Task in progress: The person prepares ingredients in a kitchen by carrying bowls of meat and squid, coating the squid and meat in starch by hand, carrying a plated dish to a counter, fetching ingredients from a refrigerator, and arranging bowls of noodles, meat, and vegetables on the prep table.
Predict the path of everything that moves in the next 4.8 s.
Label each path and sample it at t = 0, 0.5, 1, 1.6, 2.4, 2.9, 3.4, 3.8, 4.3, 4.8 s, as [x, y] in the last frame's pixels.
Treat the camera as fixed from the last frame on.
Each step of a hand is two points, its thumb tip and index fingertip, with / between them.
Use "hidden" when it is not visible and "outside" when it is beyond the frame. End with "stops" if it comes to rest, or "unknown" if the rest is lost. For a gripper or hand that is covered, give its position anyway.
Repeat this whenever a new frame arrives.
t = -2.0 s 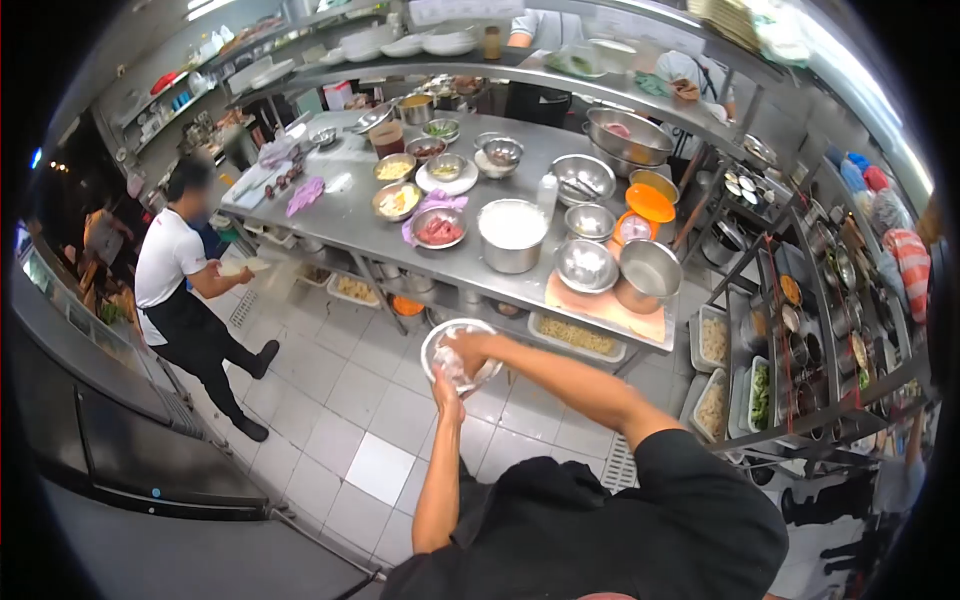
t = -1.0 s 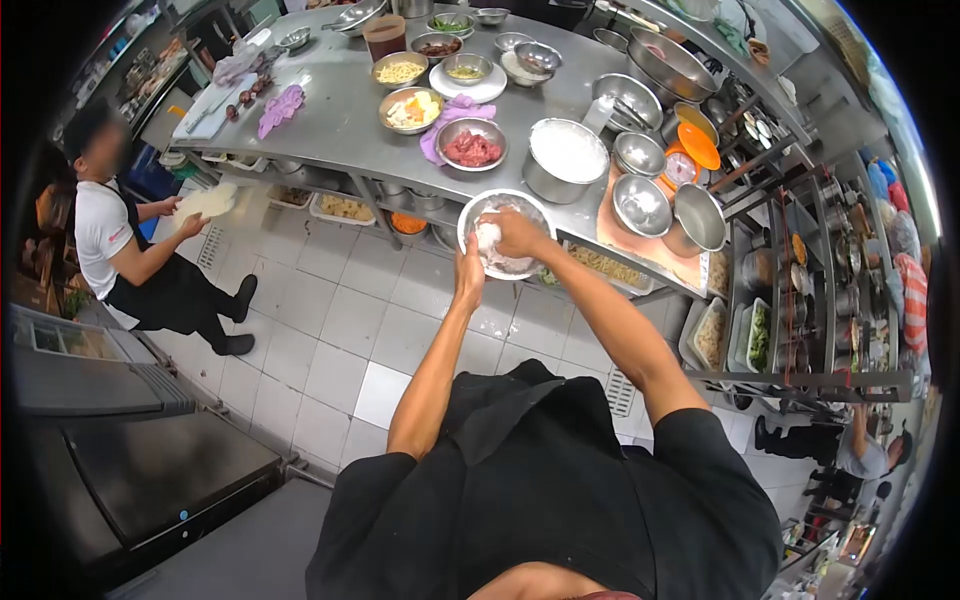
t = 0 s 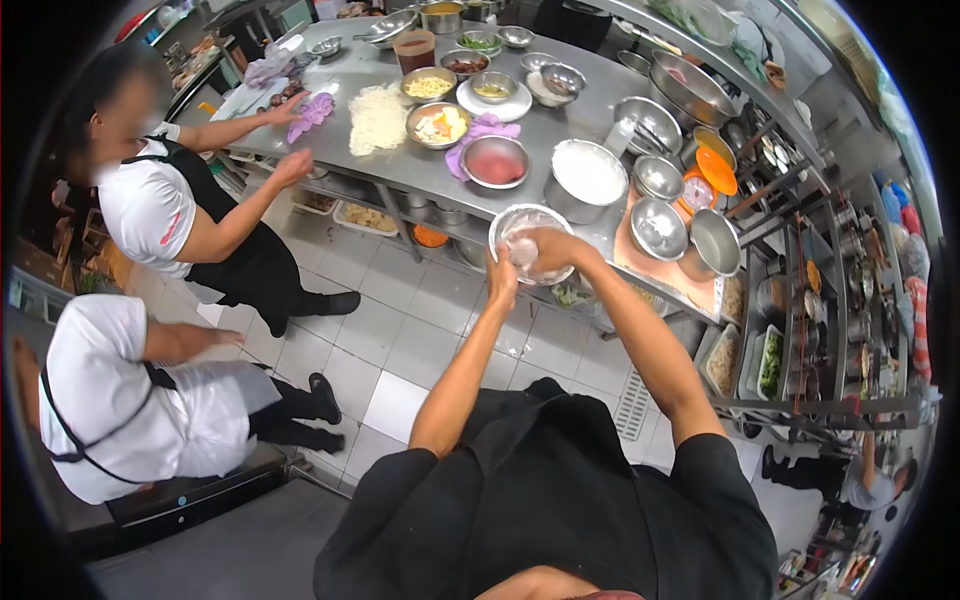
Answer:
steel bowl of starch-coated squid: [533, 244] [546, 241] [546, 242] [539, 234] [560, 224] [553, 248] [554, 254] [544, 240] [543, 246] [542, 227]
left hand: [502, 239]/[505, 239] [510, 232]/[517, 233] [510, 234]/[515, 231] [509, 224]/[513, 222] [528, 213]/[522, 208] [519, 241]/[511, 241] [520, 244]/[520, 242] [505, 234]/[508, 231] [506, 239]/[518, 241] [497, 222]/[507, 220]
right hand: [533, 260]/[522, 230] [551, 253]/[527, 226] [542, 251]/[526, 223] [557, 233]/[535, 205] [578, 215]/[557, 190] [563, 242]/[549, 212] [557, 249]/[544, 226] [564, 238]/[534, 217] [543, 238]/[531, 218] [557, 237]/[523, 207]

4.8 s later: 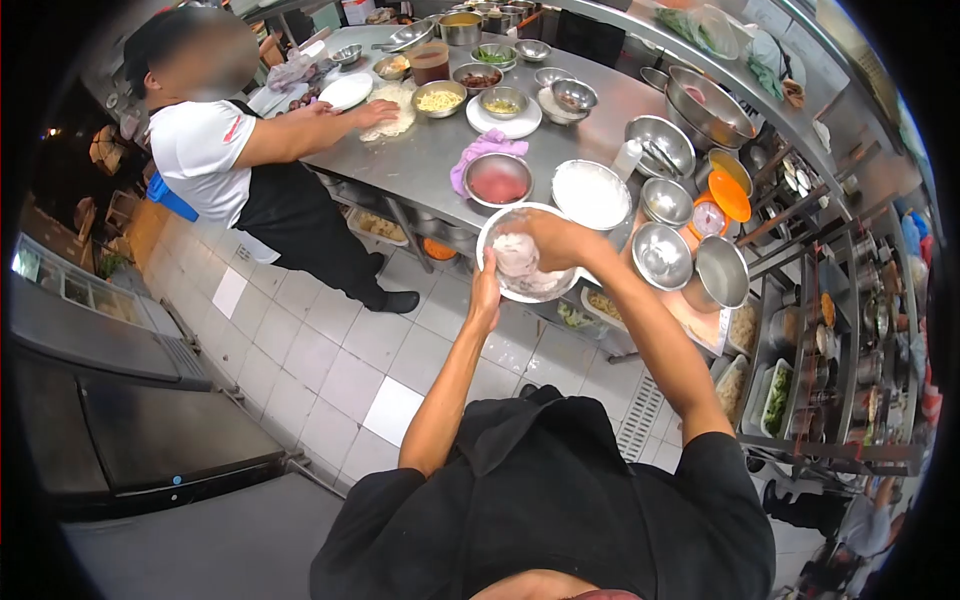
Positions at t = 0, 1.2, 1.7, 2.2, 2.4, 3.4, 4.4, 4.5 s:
steel bowl of starch-coated squid: [530, 252] [398, 118] [366, 79] [346, 55] stops
steel bowl of red raw meat: [497, 180] [497, 180] [497, 180] [497, 180] [497, 180] [736, 196] stops
left hand: [483, 245]/[498, 242] [378, 108]/[385, 110] unknown
right hand: [539, 265]/[506, 232] [698, 167]/[698, 161] unknown

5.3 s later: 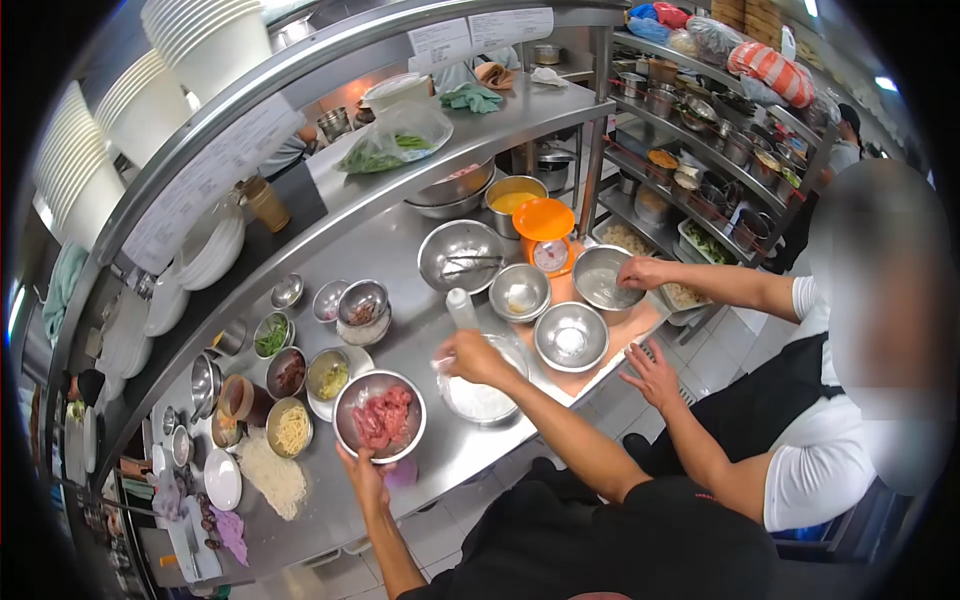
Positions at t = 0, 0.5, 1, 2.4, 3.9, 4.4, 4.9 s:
steel bowl of red raw meat: [379, 417] [401, 474] [411, 475] [371, 493] [189, 447] [192, 437] [192, 437]
left hand: [373, 443]/[346, 427] [391, 501]/[369, 483] [399, 501]/[377, 482] [361, 517]/[344, 513] [189, 459]/[192, 457] [244, 492]/[245, 492] [349, 450]/[338, 444]
right hand: [444, 370]/[439, 361] [406, 482]/[382, 471] [412, 484]/[390, 470] [379, 514]/[341, 509] [470, 383]/[476, 362] [628, 291]/[607, 321] [603, 288]/[607, 286]

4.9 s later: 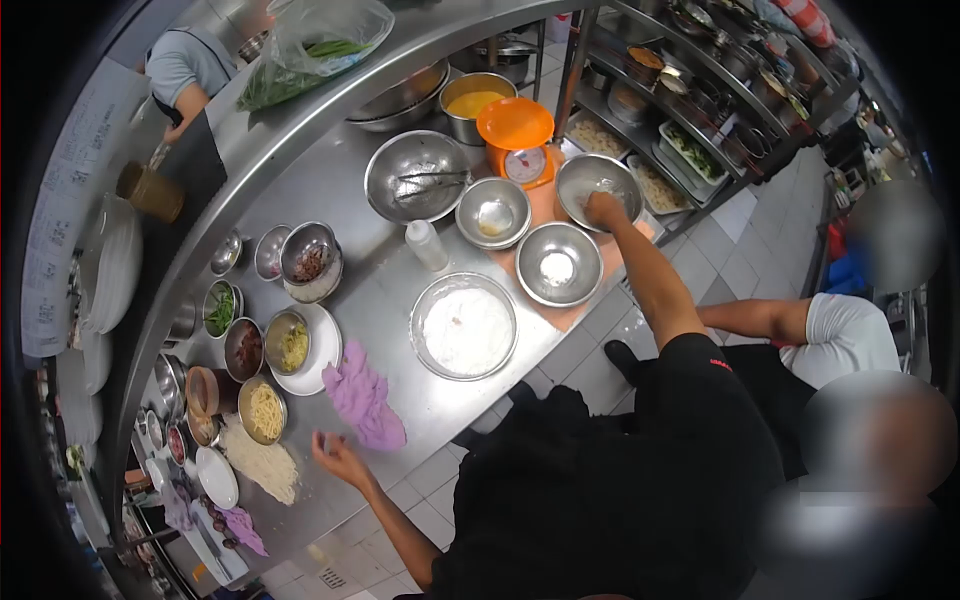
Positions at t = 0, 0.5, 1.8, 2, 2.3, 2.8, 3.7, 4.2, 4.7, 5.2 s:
left hand: [329, 433]/[316, 427] [720, 400]/[754, 337] [361, 397]/[341, 398] [360, 393]/[343, 395] [363, 394]/[350, 396] [378, 401]/[359, 399] [412, 523]/[400, 525] [362, 486]/[344, 490] [332, 416]/[308, 414] [465, 304]/[454, 291]
right hand: [588, 201]/[592, 197] [579, 194]/[581, 191] [592, 206]/[595, 210] [591, 207]/[598, 215] [596, 193]/[600, 206] [570, 206]/[569, 201] [364, 420]/[361, 411] [377, 419]/[364, 403] unknown

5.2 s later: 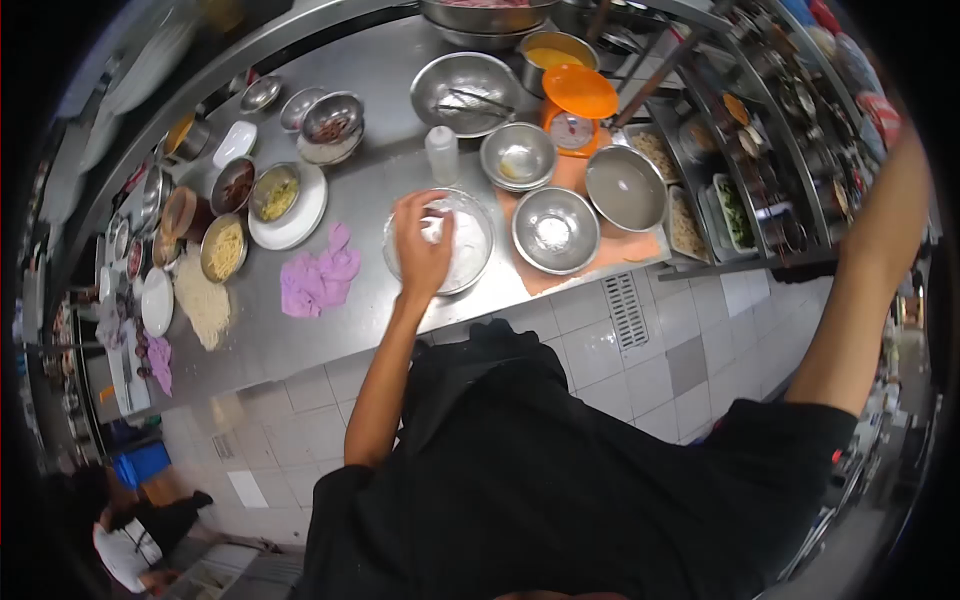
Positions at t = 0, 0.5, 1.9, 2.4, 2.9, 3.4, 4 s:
bundle of white glass noodles: hidden [552, 223] [568, 235] stops
bundle of white glass noodles: hidden hidden hidden [750, 134] [529, 227] [256, 297] [256, 297]
left hand: [448, 211]/[443, 193] [476, 223]/[472, 203] [442, 241]/[428, 228] [533, 223]/[523, 209] [512, 213]/[508, 207] [514, 209]/[505, 203] [519, 212]/[518, 214]

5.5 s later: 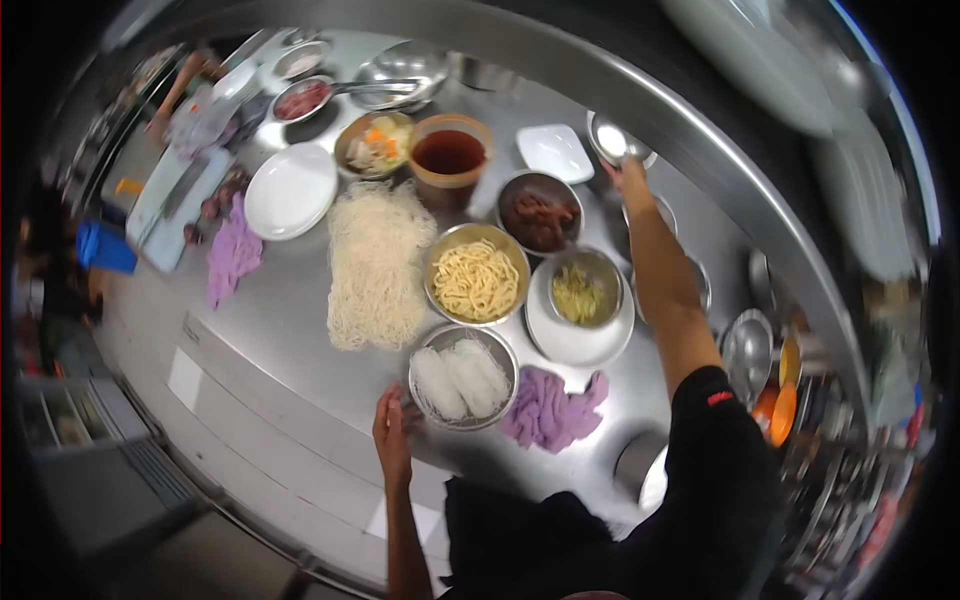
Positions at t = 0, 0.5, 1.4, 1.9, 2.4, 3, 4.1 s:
purple cloth: [554, 409] [554, 409] [554, 409] [554, 409] [554, 409] [551, 411] [536, 397]
empty steel bowl: [619, 138] [752, 437] [704, 498] stops
left hand: [391, 399]/[393, 382] [488, 381]/[474, 357] [690, 484]/[687, 470] [564, 505]/[554, 492] [583, 495]/[575, 482] [602, 456]/[593, 431] [587, 448]/[581, 416]
right hand: [626, 147]/[625, 139] [761, 467]/[765, 460] [744, 478]/[742, 478] [762, 469]/[761, 468] [749, 487]/[748, 485] [748, 496]/[749, 493] [743, 493]/[738, 494]

